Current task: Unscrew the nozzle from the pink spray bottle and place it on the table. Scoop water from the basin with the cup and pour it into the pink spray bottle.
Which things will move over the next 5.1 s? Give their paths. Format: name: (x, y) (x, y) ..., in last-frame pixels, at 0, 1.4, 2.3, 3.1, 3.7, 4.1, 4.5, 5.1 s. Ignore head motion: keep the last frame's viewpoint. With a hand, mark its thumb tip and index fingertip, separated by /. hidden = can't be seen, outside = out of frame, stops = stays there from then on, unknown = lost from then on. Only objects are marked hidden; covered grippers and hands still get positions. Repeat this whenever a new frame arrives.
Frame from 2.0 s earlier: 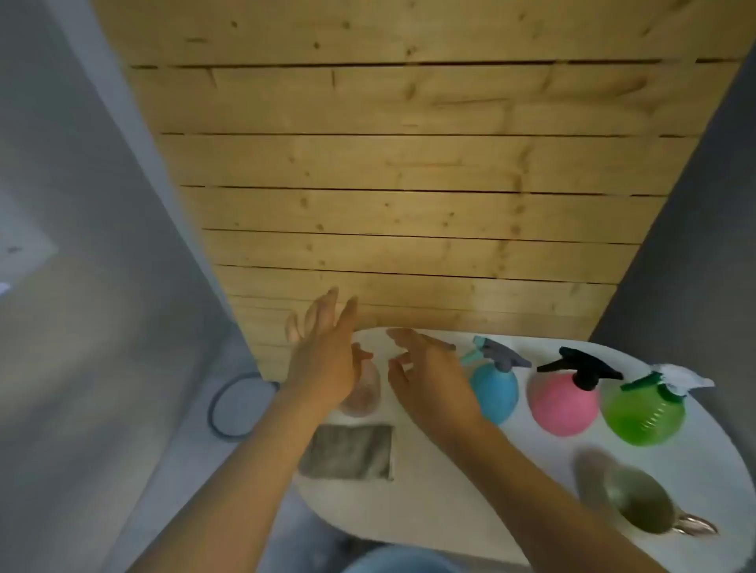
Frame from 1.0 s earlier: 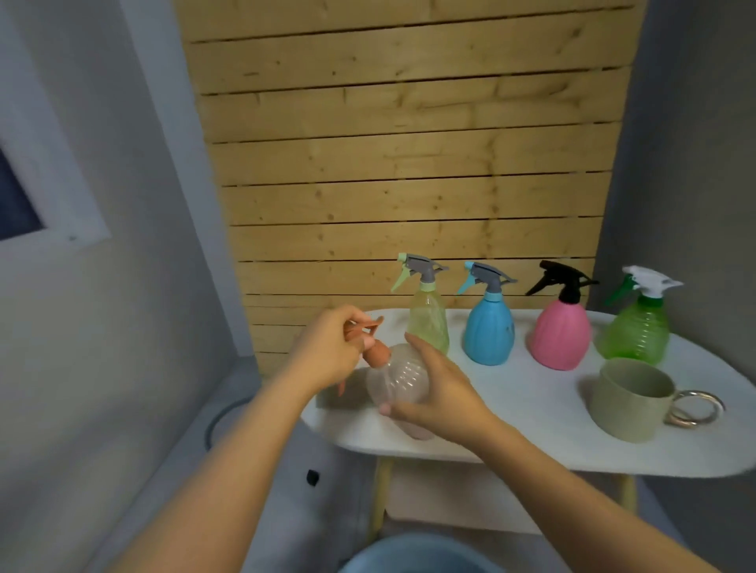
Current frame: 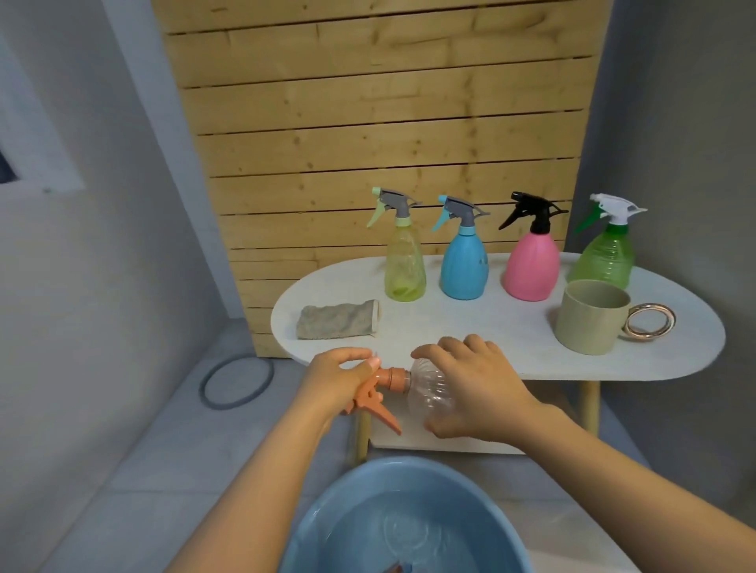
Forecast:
translucent pink ribbed bottle: (435, 390) (473, 378) (534, 356) (517, 340) (533, 325) (527, 325) (511, 349) (365, 485)
orange trigger spray nozzle with tube: (376, 391) (398, 378) (368, 343) (401, 342) (425, 340) stops
beige cup with gold ring handle: (593, 317) (593, 317) (593, 317) (593, 317) (593, 317) (593, 317) (583, 324) (461, 481)
left hand: (377, 351)/(378, 352) (400, 347)/(395, 369) (356, 322)/(365, 337) (487, 317)/(472, 303) (544, 322)/(500, 284) (534, 321)/(492, 287) (530, 340)/(484, 314) (393, 478)/(354, 452)
right hand: (424, 412)/(411, 345) (460, 406)/(445, 331) (506, 351)/(528, 297) (500, 318)/(518, 288) (637, 314)/(632, 293) (641, 320)/(651, 300) (634, 324)/(633, 344) (479, 438)/(493, 469)

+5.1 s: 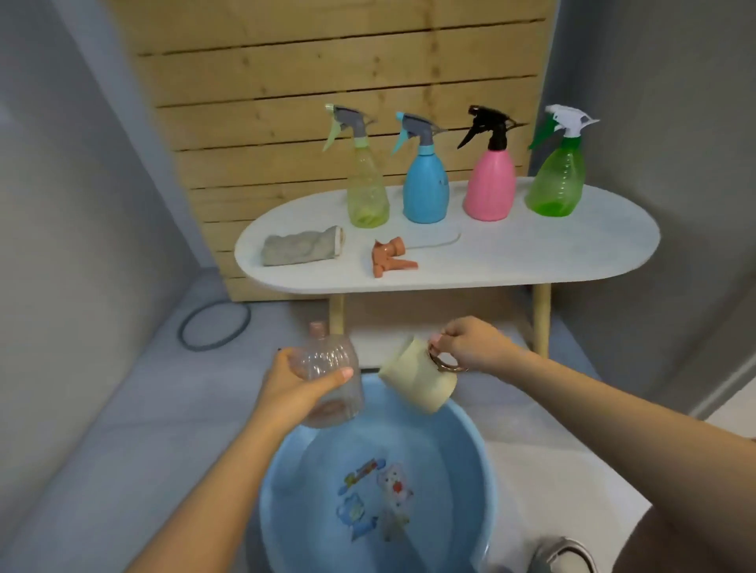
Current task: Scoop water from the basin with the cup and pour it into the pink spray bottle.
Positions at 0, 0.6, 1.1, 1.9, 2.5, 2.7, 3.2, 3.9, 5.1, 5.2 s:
translucent pink ribbed bottle: (328, 378) (328, 437) (325, 454) (328, 447) (340, 443) (344, 446) (348, 446) stops
beige cup with gold ring handle: (418, 375) (381, 446) (379, 439) (379, 454) (384, 422) (380, 414) (380, 406) (380, 403) (379, 397) (378, 397)
left hand: (354, 370)/(321, 357) (345, 459)/(307, 415) (347, 470)/(297, 436) (352, 465)/(306, 425) (361, 463)/(318, 417) (363, 466)/(324, 418) (367, 464)/(328, 418) stops
right hand: (433, 335)/(444, 359) (382, 422)/(398, 440) (392, 451)/(394, 461) (392, 445)/(424, 452) (400, 416)/(439, 424) (395, 410)/(434, 420) (389, 404)/(424, 420) (386, 400)/(418, 415) (381, 404)/(409, 413) (381, 405)/(408, 413)

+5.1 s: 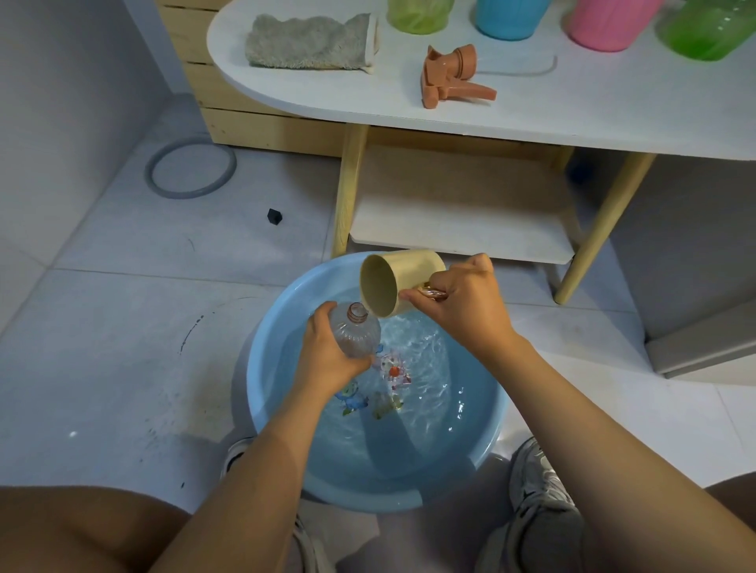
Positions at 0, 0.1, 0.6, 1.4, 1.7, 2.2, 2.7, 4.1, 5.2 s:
translucent pink ribbed bottle: (356, 331) (356, 331) (360, 332) (361, 333) (362, 334) (361, 334) (345, 339) (325, 345) (344, 340)
beige cup with gold ring handle: (400, 281) (400, 281) (399, 277) (394, 274) (390, 273) (388, 271) (421, 329) (377, 353) (399, 318)
left hand: (376, 355)/(334, 300) (375, 354)/(333, 301) (381, 354)/(338, 299) (381, 355)/(338, 300) (381, 355)/(340, 300) (382, 356)/(339, 304) (370, 356)/(333, 304) (352, 351)/(310, 317) (369, 358)/(328, 315)
right hand: (404, 290)/(437, 306) (404, 291)/(435, 305) (402, 286)/(433, 302) (402, 282)/(435, 302) (398, 287)/(433, 303) (396, 290)/(432, 303) (427, 301)/(451, 323) (401, 359)/(390, 362) (412, 306)/(455, 320)

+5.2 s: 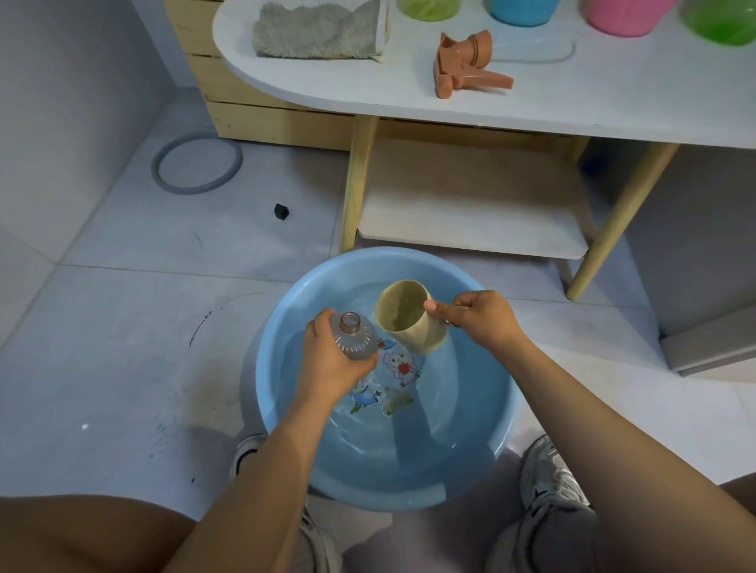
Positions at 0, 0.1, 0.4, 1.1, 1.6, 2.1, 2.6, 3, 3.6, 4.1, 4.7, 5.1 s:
beige cup with gold ring handle: (410, 315) (409, 306) (403, 302) (406, 294) (410, 290) (407, 285) (402, 283) (396, 279) (390, 269) (390, 267) (436, 316) (434, 325)
left hand: (378, 356)/(337, 312) (380, 353)/(338, 309) (385, 347)/(340, 302) (384, 350)/(341, 302) (384, 350)/(340, 302) (384, 349)/(343, 305) (386, 352)/(346, 304) (387, 349)/(347, 303) (390, 350)/(353, 309) (389, 350)/(348, 307) (380, 344)/(335, 306) (380, 350)/(339, 309)
right hand: (423, 303)/(468, 317) (423, 294)/(464, 311) (413, 288)/(465, 299) (406, 280)/(465, 289) (405, 279)/(459, 287) (402, 279)/(451, 283) (396, 286)/(442, 287) (391, 287)/(431, 288) (389, 282)/(431, 293) (391, 280)/(431, 291) (433, 298)/(459, 317) (435, 315)/(449, 335)

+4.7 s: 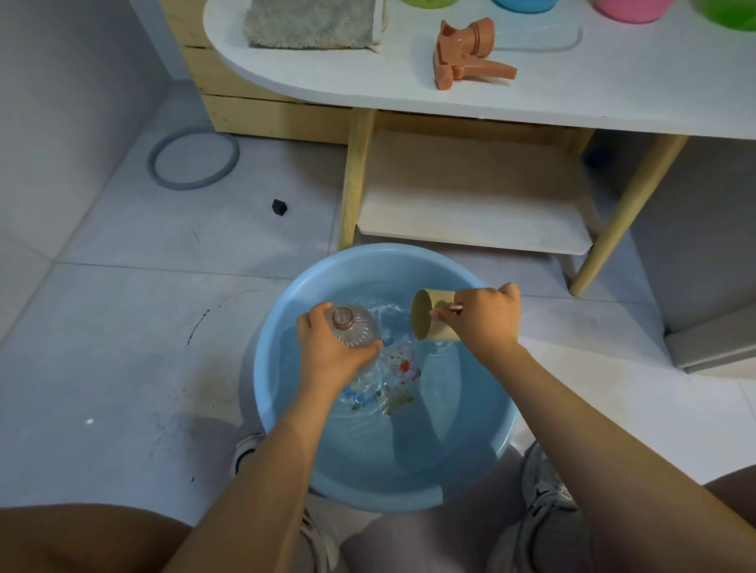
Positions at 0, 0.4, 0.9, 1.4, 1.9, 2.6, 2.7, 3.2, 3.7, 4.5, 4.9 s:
translucent pink ribbed bottle: (352, 330) (356, 334) (348, 337) (346, 334) (362, 334) (367, 336) stops
beige cup with gold ring handle: (437, 314) (435, 323) (414, 352) (420, 331) (413, 297) (406, 296) (407, 295) (404, 291) (400, 287) (388, 274) (401, 266)
left hand: (380, 343)/(334, 304) (380, 349)/(338, 307) (371, 353)/(333, 305) (373, 345)/(335, 304) (386, 348)/(349, 299) (390, 350)/(361, 307) (390, 349)/(360, 304) (390, 349)/(362, 310) (391, 350)/(364, 320) (394, 344)/(369, 323) (389, 344)/(360, 308)
right hand: (434, 296)/(460, 315) (436, 313)/(451, 333) (417, 337)/(430, 354) (438, 319)/(479, 335) (433, 285)/(481, 299) (412, 282)/(464, 294) (411, 282)/(464, 293) (403, 284)/(448, 295) (401, 289)/(440, 297) (397, 283)/(434, 301) (408, 282)/(437, 299)

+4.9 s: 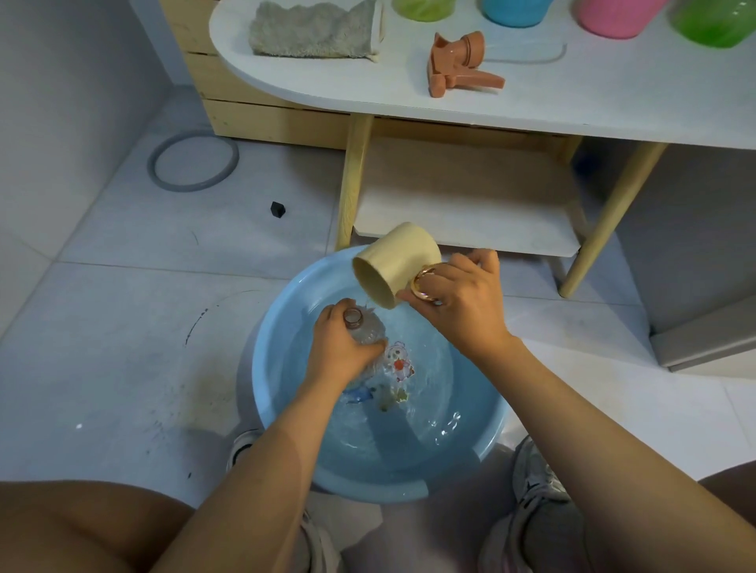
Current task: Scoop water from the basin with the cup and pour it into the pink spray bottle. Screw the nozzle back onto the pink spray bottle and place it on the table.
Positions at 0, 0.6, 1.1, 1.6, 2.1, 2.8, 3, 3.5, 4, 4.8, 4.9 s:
translucent pink ribbed bottle: (365, 331) (379, 319) (382, 311) (380, 313) (358, 334) (343, 269) (334, 204) (425, 94) (435, 83) (381, 50) (372, 44)
beige cup with gold ring handle: (396, 263) (410, 311) (414, 307) (410, 301) (421, 276) (428, 272) (454, 220) (621, 29) (664, 17) (665, 10) (665, 10)
left hand: (384, 340)/(356, 305) (399, 321)/(368, 278) (407, 341)/(374, 265) (406, 325)/(370, 280) (384, 343)/(346, 301) (380, 287)/(339, 220) (378, 208)/(338, 126) (471, 96)/(424, 23) (480, 82)/(433, 12) (430, 32)/outside (420, 29)/outside
right hand: (402, 279)/(430, 295) (416, 317)/(412, 331) (408, 316)/(407, 328) (409, 312)/(403, 332) (439, 348)/(440, 342) (468, 230)/(468, 268) (533, 159)/(535, 207) outside/(710, 29) (707, 20)/(677, 71) (454, 91)/(455, 14) (451, 90)/(452, 30)

